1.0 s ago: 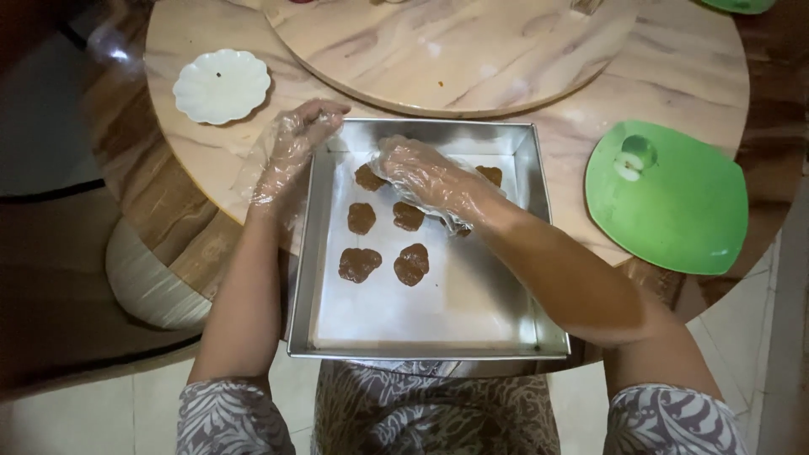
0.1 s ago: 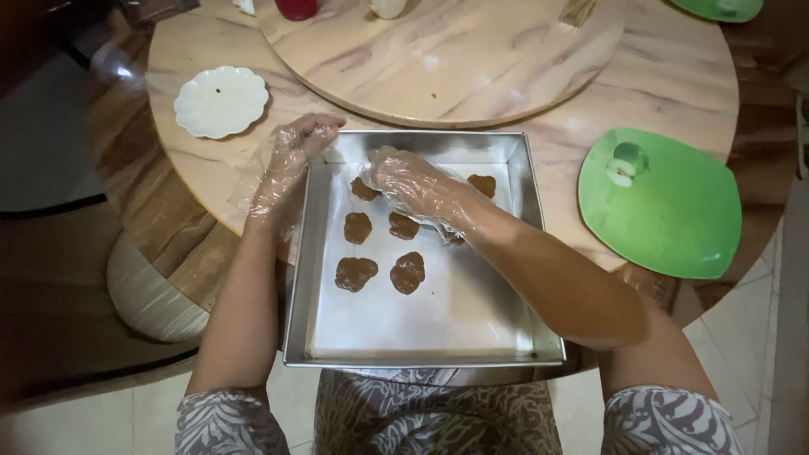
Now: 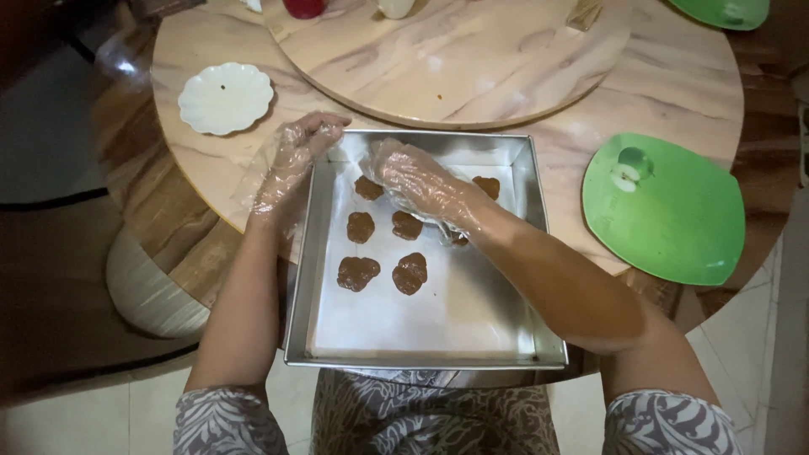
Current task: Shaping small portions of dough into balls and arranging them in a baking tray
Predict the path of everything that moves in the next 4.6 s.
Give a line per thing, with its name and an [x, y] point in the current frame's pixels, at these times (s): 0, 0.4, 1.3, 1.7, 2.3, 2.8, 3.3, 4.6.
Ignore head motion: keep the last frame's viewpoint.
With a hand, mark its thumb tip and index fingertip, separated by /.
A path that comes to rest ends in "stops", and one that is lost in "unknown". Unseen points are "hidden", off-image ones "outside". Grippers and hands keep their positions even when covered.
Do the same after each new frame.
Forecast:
left hand: [347, 123]/[352, 117] [351, 127]/[355, 121] [358, 134]/[357, 128] [355, 134]/[357, 128] [365, 129]/[371, 132] [339, 134]/[347, 134] [341, 125]/[344, 134] [337, 132]/[342, 137]
right hand: [384, 176]/[386, 178] [376, 175]/[382, 177] [367, 173]/[378, 176] [358, 171]/[372, 176] [435, 163]/[417, 152] [403, 174]/[407, 169] [457, 148]/[427, 137] [396, 185]/[397, 171]

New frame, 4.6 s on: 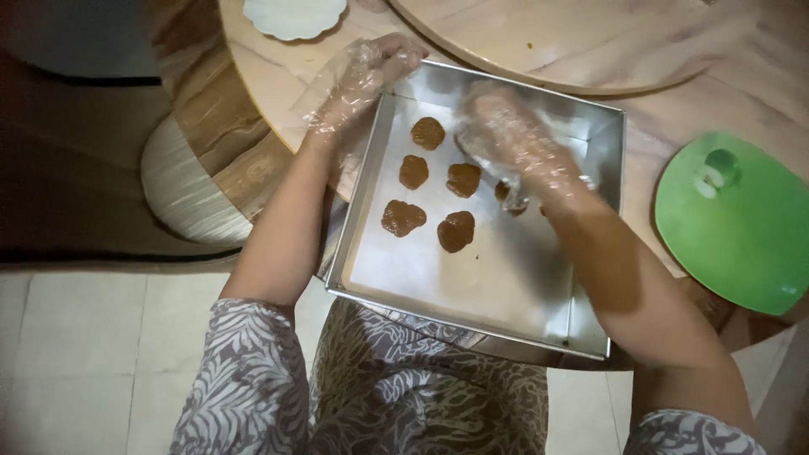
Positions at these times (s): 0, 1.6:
left hand: [420, 55]/[420, 63] [418, 59]/[420, 47]
right hand: [458, 133]/[461, 118] [466, 84]/[470, 83]

